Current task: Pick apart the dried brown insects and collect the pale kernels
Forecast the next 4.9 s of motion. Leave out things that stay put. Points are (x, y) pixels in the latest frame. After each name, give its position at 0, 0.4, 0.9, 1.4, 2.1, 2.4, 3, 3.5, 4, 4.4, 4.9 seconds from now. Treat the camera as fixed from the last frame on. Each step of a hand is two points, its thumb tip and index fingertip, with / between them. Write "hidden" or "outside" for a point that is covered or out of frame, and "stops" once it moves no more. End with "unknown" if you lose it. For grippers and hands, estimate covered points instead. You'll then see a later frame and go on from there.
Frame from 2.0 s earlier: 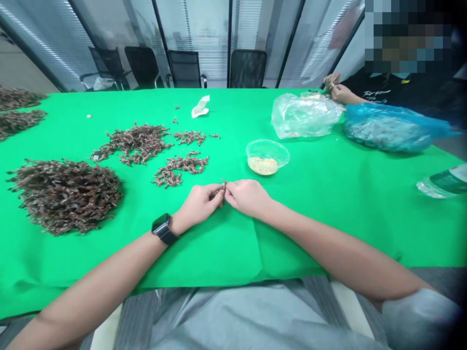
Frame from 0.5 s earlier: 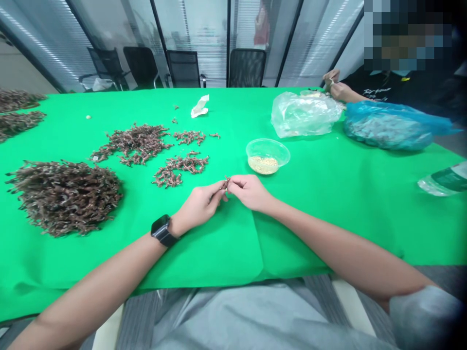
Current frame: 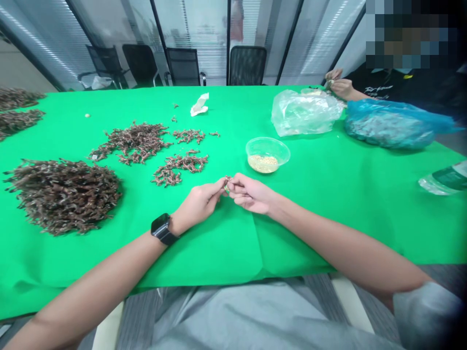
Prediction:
dried brown insect: (227, 183) (225, 181) (225, 183) (226, 181) (225, 182) (224, 183) (227, 182) (225, 183) (225, 184) (226, 183) (219, 176)
left hand: (223, 192)/(230, 181) (225, 190)/(228, 190) (226, 192)/(228, 196) (225, 194)/(232, 187) (224, 190)/(228, 191) (225, 193)/(226, 196) (225, 194)/(229, 196) (224, 192)/(226, 195) (225, 193)/(228, 195) (224, 195)/(231, 190) (218, 186)/(221, 191)
right hand: (229, 183)/(235, 189) (228, 185)/(233, 192) (227, 187)/(232, 194) (230, 187)/(230, 197) (229, 185)/(231, 190) (227, 188)/(230, 191) (228, 187)/(230, 197) (229, 186)/(229, 196) (229, 187)/(232, 197) (230, 187)/(230, 197) (231, 183)/(230, 186)

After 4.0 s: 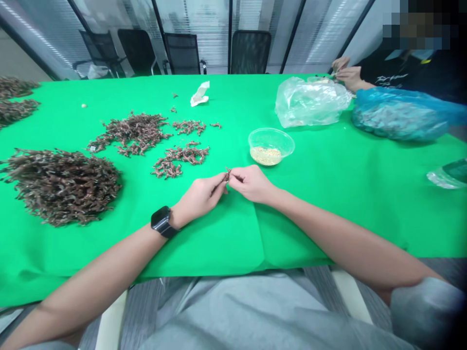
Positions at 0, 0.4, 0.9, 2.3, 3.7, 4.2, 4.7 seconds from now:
dried brown insect: (227, 176) (228, 175) (220, 168) (206, 165) (53, 154) (59, 156) hidden
left hand: (226, 185)/(230, 187) (226, 187)/(232, 183) (220, 178)/(223, 183) (200, 172)/(210, 166) (44, 150)/(55, 155) (50, 151)/(62, 160) (45, 147)/(60, 156)
right hand: (231, 179)/(234, 189) (231, 179)/(231, 189) (233, 175)/(232, 178) (231, 176)/(229, 180) unknown

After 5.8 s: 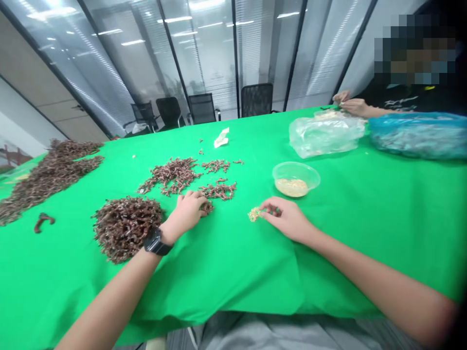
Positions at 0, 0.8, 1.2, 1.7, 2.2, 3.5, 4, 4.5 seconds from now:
dried brown insect: (205, 206) (216, 203) (231, 208) (253, 216) (256, 215) (259, 215) (249, 207) (250, 208)
left hand: (204, 211)/(209, 205) (216, 202)/(217, 205) (215, 195)/(217, 200) (256, 216)/(246, 219) (259, 217)/(261, 214) (260, 219)/(259, 217) (255, 214)/(254, 205) unknown

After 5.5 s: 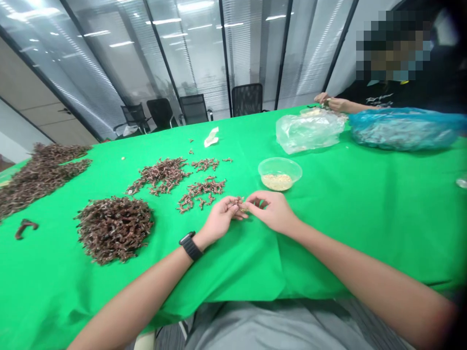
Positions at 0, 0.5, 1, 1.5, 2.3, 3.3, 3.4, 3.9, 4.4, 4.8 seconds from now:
left hand: (244, 204)/(241, 203) (248, 211)/(244, 211) (241, 213)/(245, 213) (243, 214)/(246, 212) (247, 208)/(244, 202) (239, 206)/(239, 202) (240, 205)/(240, 202) (244, 201)/(241, 200) (246, 203)/(243, 202) (248, 206)/(245, 204)
right hand: (245, 205)/(245, 208) (247, 207)/(246, 210) (248, 208)/(247, 213) (247, 207)/(246, 211) (246, 204)/(245, 204) (253, 208)/(255, 211) (253, 206)/(254, 209) (248, 205)/(249, 209) stops

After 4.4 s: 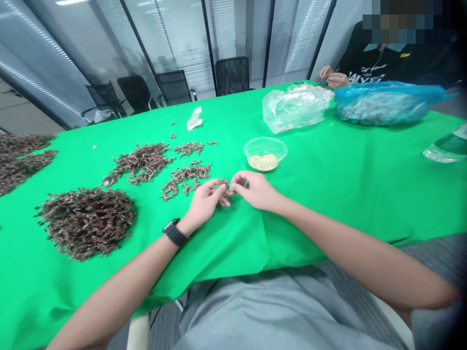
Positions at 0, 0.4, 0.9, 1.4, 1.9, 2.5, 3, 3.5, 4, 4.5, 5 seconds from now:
left hand: (230, 185)/(228, 185) (232, 188)/(230, 187) (234, 192)/(231, 189) (235, 194)/(230, 191) (235, 195)/(230, 191) (233, 193)/(230, 192) stops

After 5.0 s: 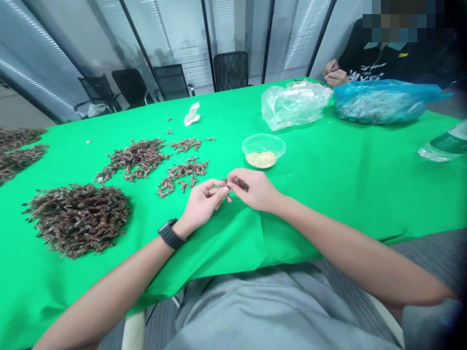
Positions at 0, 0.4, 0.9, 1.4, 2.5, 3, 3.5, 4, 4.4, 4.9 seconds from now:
right hand: (230, 186)/(231, 189) (229, 186)/(231, 189) (229, 186)/(229, 186) (225, 185)/(229, 188) (232, 185)/(236, 194) (231, 186)/(233, 193) (232, 188)/(236, 195) (232, 191)/(236, 197) (232, 190)/(235, 199) (232, 190)/(234, 195)

